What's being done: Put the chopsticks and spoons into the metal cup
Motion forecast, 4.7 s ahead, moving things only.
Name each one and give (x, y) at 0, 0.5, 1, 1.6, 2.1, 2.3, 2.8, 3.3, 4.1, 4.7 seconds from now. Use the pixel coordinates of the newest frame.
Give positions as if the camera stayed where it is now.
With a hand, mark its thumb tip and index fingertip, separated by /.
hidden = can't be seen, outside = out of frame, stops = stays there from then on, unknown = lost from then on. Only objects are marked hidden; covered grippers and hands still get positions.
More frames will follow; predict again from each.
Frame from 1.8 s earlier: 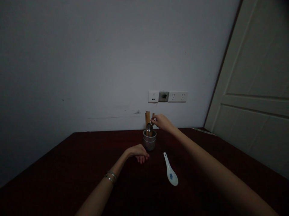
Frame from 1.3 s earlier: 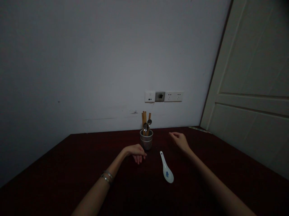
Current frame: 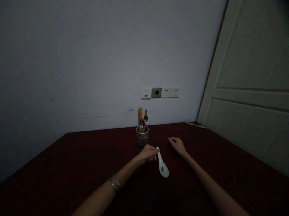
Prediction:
white ceramic spoon: (162, 164) (157, 153) (141, 135) (141, 132) (148, 136) (150, 139) (147, 129) (144, 123) (144, 130) (144, 130)
left hand: (161, 149)/(157, 156) (155, 138)/(152, 145) (138, 122)/(136, 128) (135, 122)/(134, 128) (141, 147)/(140, 149) (148, 155)/(146, 155) (145, 157)/(147, 154) (142, 152)/(137, 155) stops
right hand: (168, 138)/(167, 142) (168, 138)/(167, 141) (149, 143)/(145, 141) (147, 139)/(147, 142) (156, 130)/(155, 132) (154, 130)/(152, 131) (149, 119)/(147, 121) (145, 115)/(146, 116) (145, 126)/(146, 128) (145, 128)/(146, 129)

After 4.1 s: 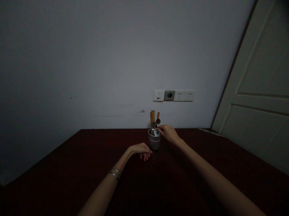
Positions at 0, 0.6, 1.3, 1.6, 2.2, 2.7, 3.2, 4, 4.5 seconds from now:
left hand: (154, 153)/(149, 158) (154, 153)/(149, 158) (154, 153)/(149, 158) (154, 153)/(149, 158) (153, 154)/(148, 158) (151, 152)/(148, 157) (136, 143)/(137, 144) (140, 150)/(140, 146) (151, 143)/(142, 132)
right hand: (158, 129)/(158, 131) (158, 131)/(158, 132) (158, 131)/(159, 133) (160, 129)/(160, 130) (168, 148)/(166, 147) (169, 152)/(166, 148) stops

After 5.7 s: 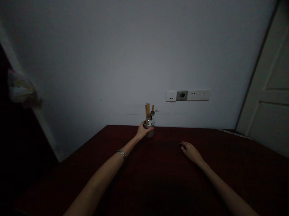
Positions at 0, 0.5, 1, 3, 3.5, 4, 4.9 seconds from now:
white ceramic spoon: (152, 123) (131, 128) (109, 133) (109, 133) (109, 133) (108, 133) (108, 130)
metal cup: (149, 130) (129, 134) (108, 139) stops
oval metal teaspoon: (150, 118) (129, 122) (107, 128) stops
long round-bowled metal spoon: (153, 114) (132, 119) (110, 124) stops
right hand: (182, 147)/(180, 144) (182, 148)/(180, 145) (182, 148)/(180, 145) (145, 126)/(144, 126) (113, 128)/(114, 129) (109, 131)/(111, 132) (110, 126)/(110, 128)

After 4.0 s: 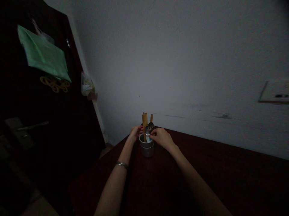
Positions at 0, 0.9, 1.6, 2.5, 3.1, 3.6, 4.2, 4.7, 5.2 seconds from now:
white ceramic spoon: (149, 138) (149, 135) (168, 133) (166, 142) stops
left hand: (143, 127)/(143, 127) (144, 132)/(145, 134) unknown
right hand: (150, 135)/(151, 137) (151, 130)/(151, 131) (177, 131)/(176, 134) (174, 141)/(173, 143) (174, 142)/(175, 146) (173, 142)/(174, 145) (173, 134)/(172, 139) (171, 132)/(170, 134) (141, 147)/(143, 137)

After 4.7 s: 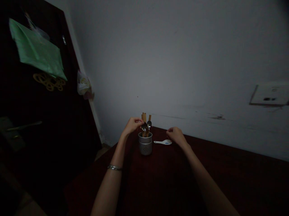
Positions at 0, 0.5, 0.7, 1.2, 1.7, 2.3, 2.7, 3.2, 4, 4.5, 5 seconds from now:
oval metal teaspoon: (144, 130) (142, 132) (143, 132) (138, 123) (132, 145) (133, 154) stops
long round-bowled metal spoon: (149, 127) (149, 127) (149, 127) (149, 127) (149, 127) (149, 127) (149, 127) (149, 127) (146, 128) (153, 122) (161, 165)
left hand: (144, 122)/(144, 123) (146, 127)/(145, 127) (147, 128)/(146, 128) (130, 113)/(130, 114) (134, 134)/(131, 136) (136, 142)/(135, 143) (136, 136)/(137, 136) (142, 143)/(148, 137) unknown
right hand: (168, 133)/(167, 135) (139, 148)/(141, 137) (141, 148)/(142, 137) (142, 150)/(146, 137) (142, 150)/(145, 137) (142, 150)/(146, 137) (142, 150)/(145, 137) (142, 151)/(143, 136) (147, 132)/(147, 134) (155, 119)/(155, 120) (163, 156)/(163, 159)

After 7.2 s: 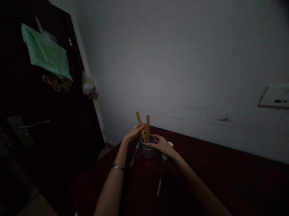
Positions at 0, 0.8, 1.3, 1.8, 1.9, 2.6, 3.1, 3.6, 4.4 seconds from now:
wooden chopstick: (142, 127) (127, 125) (120, 145) (128, 149) (132, 152) (160, 166) (190, 163) (185, 163) (182, 157)
wooden chopstick: (141, 127) (126, 126) (119, 145) (127, 150) (130, 153) (134, 157) (109, 177) (118, 182) (124, 172)
wooden chopstick: (140, 127) (125, 127) (118, 145) (125, 150) (129, 154) (132, 158) (108, 177) (106, 174) (159, 210)
left hand: (146, 126)/(147, 127) (125, 121)/(128, 119) (123, 138)/(124, 136) (128, 138)/(130, 134) (132, 139)/(133, 135) (133, 145)/(133, 143) (117, 166)/(115, 161) (122, 166)/(120, 167) outside/(167, 215)
right hand: (148, 144)/(149, 136) (148, 144)/(150, 133) (148, 147)/(153, 131) (152, 137)/(151, 141) (143, 148)/(143, 154) (157, 169)/(158, 173) (188, 164)/(187, 163) (184, 162)/(185, 161) (166, 173)/(163, 161)

